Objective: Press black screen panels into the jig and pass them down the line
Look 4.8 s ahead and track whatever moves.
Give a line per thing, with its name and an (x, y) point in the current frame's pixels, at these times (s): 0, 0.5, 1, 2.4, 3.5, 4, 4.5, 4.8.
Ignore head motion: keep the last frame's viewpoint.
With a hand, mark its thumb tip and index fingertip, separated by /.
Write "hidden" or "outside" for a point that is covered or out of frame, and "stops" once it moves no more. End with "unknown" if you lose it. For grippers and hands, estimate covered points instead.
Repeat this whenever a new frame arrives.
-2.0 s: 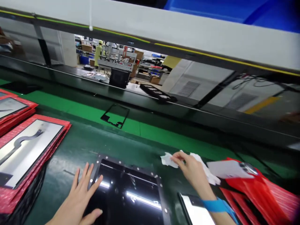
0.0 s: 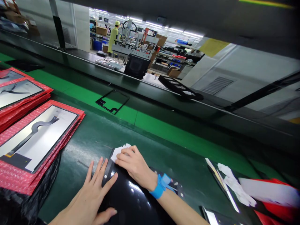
thin black plastic frame: (112, 101) (112, 101) (112, 101) (112, 101) (99, 91) (106, 126) (103, 131) (103, 131)
left hand: (109, 200)/(119, 175) (109, 199)/(120, 175) (112, 204)/(118, 175) (110, 209)/(117, 175) (98, 100)/(92, 98) (104, 146)/(97, 136) (101, 150)/(95, 144) (100, 151)/(95, 145)
right hand: (120, 159)/(117, 160) (121, 157)/(117, 159) (125, 153)/(121, 155) (122, 159)/(117, 160) (121, 159)/(118, 160) (122, 164)/(116, 162) (119, 163)/(118, 162) (119, 160)/(119, 161)

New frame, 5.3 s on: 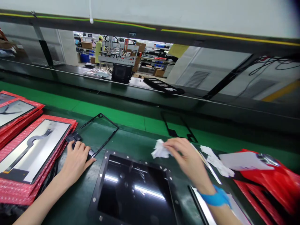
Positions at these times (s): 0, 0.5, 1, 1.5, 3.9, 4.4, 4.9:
black screen panel: (135, 192) (138, 194) (133, 189) (131, 187) (85, 101) stops
white wiping cloth: (160, 149) (201, 166) stops
thin black plastic frame: (93, 136) (93, 140) (93, 140) (93, 140) (131, 194) (131, 193) hidden
left hand: (95, 156)/(90, 149) (106, 186)/(107, 165) (106, 187)/(106, 166) (109, 179)/(111, 165) (103, 216)/(114, 205) (105, 208)/(114, 195) (108, 190)/(114, 168)
right hand: (167, 146)/(163, 146) (168, 176)/(163, 167) (140, 160)/(136, 159) (148, 163)/(145, 158) unknown

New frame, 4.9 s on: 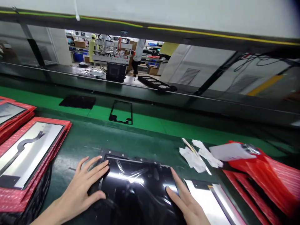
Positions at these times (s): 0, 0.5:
black screen panel: (138, 193) (133, 184)
right hand: (168, 183)/(171, 168) (161, 174)/(165, 163)

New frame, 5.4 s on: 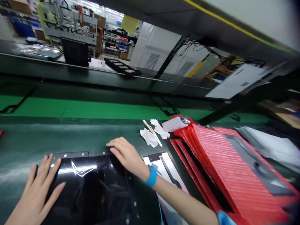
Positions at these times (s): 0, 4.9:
black screen panel: (87, 191) outside
black screen panel: (168, 184) (92, 181)
left hand: (59, 188)/(59, 164) (47, 205)/(54, 177)

